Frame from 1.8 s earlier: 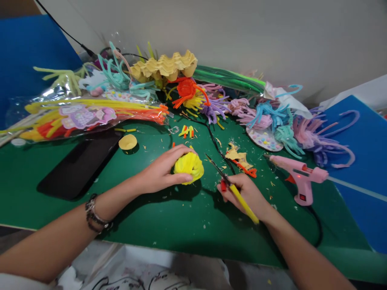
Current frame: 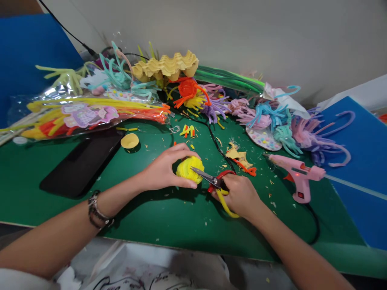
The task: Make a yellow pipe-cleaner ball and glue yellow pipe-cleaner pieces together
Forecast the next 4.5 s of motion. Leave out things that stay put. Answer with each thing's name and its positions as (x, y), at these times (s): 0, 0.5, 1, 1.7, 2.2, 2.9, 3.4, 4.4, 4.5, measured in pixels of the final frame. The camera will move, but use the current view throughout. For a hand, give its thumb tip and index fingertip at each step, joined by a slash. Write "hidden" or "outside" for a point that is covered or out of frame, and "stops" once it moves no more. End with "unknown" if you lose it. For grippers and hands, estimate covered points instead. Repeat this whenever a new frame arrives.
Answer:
yellow pipe-cleaner ball: (190, 171) (190, 180) (194, 171) (192, 169) (191, 171) stops
scissors with red and yellow handles: (216, 183) (233, 174) (229, 173) (218, 177) (217, 180) stops
left hand: (199, 187)/(200, 162) (191, 168)/(201, 152) (189, 184)/(199, 162) (195, 182)/(199, 160) (197, 184)/(199, 169) (196, 185)/(197, 173) stops
right hand: (214, 188)/(222, 191) (228, 175)/(241, 186) (226, 176)/(239, 186) (210, 184)/(221, 180) (213, 184)/(227, 183) (209, 188)/(225, 186) (211, 186)/(227, 186) (209, 189)/(225, 189) (209, 189)/(226, 190)

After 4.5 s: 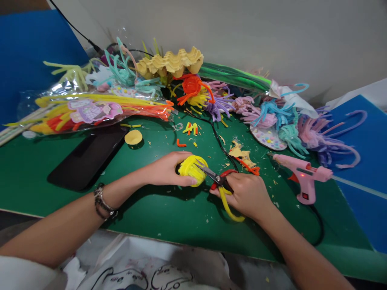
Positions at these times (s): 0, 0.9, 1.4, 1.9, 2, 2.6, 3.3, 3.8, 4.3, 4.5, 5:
yellow pipe-cleaner ball: (193, 170) (198, 178) (196, 172) (195, 170) (195, 169) (195, 169) (196, 165) (196, 157) (194, 148) (191, 149) (187, 154)
scissors with red and yellow handles: (218, 180) (216, 183) (219, 177) (220, 176) (220, 176) (220, 178) (225, 180) (236, 163) (232, 165) (229, 166) (225, 171)
left hand: (198, 182)/(199, 172) (202, 192)/(204, 182) (200, 186)/(201, 174) (201, 182)/(204, 170) (201, 180)/(202, 171) (201, 180)/(201, 172) (201, 174)/(204, 168) (192, 159)/(202, 157) (188, 145)/(202, 150) (192, 150)/(199, 152) (191, 150)/(197, 151)
right hand: (211, 187)/(228, 188) (204, 195)/(222, 185) (208, 193)/(226, 182) (209, 197)/(228, 180) (209, 197)/(229, 181) (209, 200)/(229, 187) (216, 185)/(231, 196) (221, 178)/(230, 185) (217, 182)/(227, 187) (215, 184)/(229, 188) (211, 187)/(230, 189)

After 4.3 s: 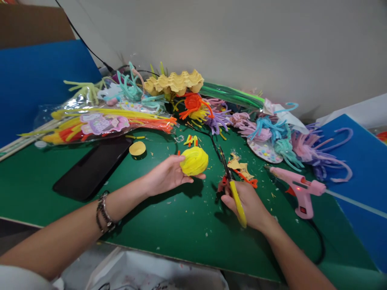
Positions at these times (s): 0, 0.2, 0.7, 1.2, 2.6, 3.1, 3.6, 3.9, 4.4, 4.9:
yellow pipe-cleaner ball: (194, 161) (192, 162) (189, 166) (190, 167) (190, 163) (191, 171) (192, 173) (192, 173) (190, 166) (192, 166)
scissors with red and yellow handles: (230, 177) (227, 179) (223, 183) (220, 185) (223, 179) (216, 183) (216, 185) (216, 186) (229, 177) (220, 182)
left hand: (189, 158)/(202, 162) (193, 163)/(199, 164) (192, 163)/(197, 164) (184, 146)/(196, 178) (187, 149)/(200, 163) (194, 161)/(200, 170) (194, 164)/(203, 173) (196, 164)/(203, 173) (191, 151)/(199, 169) (194, 155)/(200, 168)
right hand: (216, 194)/(225, 199) (214, 196)/(227, 200) (210, 199)/(228, 201) (209, 201)/(223, 201) (211, 196)/(220, 191) (207, 204)/(219, 188) (207, 204)/(223, 195) (209, 203)/(226, 200) (218, 190)/(225, 195) (208, 204)/(223, 194)

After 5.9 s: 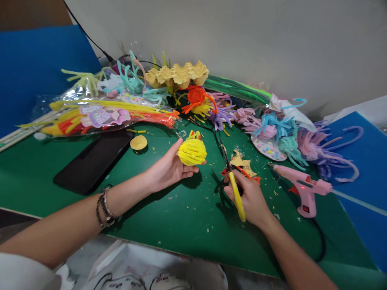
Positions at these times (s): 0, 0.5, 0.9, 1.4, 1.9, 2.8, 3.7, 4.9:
yellow pipe-cleaner ball: (192, 152) (197, 159) (197, 161) (197, 164) (197, 165) (199, 166) (197, 166) (195, 159)
scissors with red and yellow handles: (230, 169) (220, 175) (221, 176) (222, 181) (222, 183) (224, 179) (230, 174) (229, 171)
left hand: (183, 140)/(204, 154) (194, 152)/(205, 158) (197, 156)/(208, 160) (198, 162)/(209, 163) (199, 157)/(207, 165) (199, 165)/(209, 164) (195, 150)/(211, 165) (189, 152)/(204, 158)
right hand: (220, 184)/(226, 185) (213, 193)/(224, 181) (212, 194)/(224, 181) (215, 194)/(228, 193) (219, 189)/(230, 197) (212, 201)/(228, 189) (216, 196)/(228, 186) (216, 189)/(224, 180)

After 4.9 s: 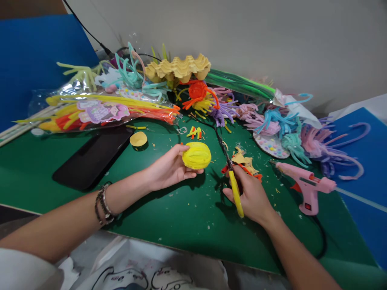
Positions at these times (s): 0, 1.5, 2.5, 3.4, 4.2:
yellow pipe-cleaner ball: (197, 155) (187, 153) (195, 157) (181, 155) (184, 171)
scissors with red and yellow handles: (230, 168) (226, 170) (224, 171) (213, 170) hidden
left hand: (190, 149)/(205, 155) (174, 128)/(200, 156) (193, 148)/(203, 152) (180, 127)/(195, 148) (189, 154)/(195, 162)
right hand: (217, 186)/(225, 177) (215, 188)/(224, 180) (215, 188)/(223, 181) (217, 182)/(226, 179) (188, 188)/(191, 156)

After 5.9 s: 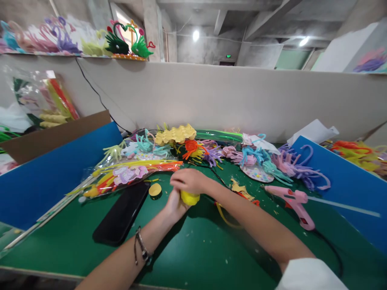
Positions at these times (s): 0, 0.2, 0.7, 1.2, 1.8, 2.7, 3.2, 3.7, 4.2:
yellow pipe-cleaner ball: (190, 196) (192, 194) (203, 200) (203, 200) (203, 199) (203, 196) (204, 198) (202, 196) (206, 202)
short yellow pipe-cleaner piece: hidden hidden hidden hidden (216, 166) (223, 192) (219, 196) (216, 197) (216, 199)
left hand: (189, 179)/(196, 184) (188, 187)/(195, 183) (196, 189)/(199, 191) (178, 179)/(180, 178) (202, 203)/(202, 186) (206, 201)/(207, 191) (210, 206)/(208, 192) (208, 206)/(203, 189) (208, 211)/(209, 191)
right hand: (172, 184)/(175, 186) (182, 166)/(183, 168) (177, 165)/(177, 164) (194, 179)/(191, 182) (217, 165)/(218, 165) (221, 194)/(217, 195) (221, 198)/(219, 199) (220, 200)/(215, 200) (218, 201)/(215, 202)

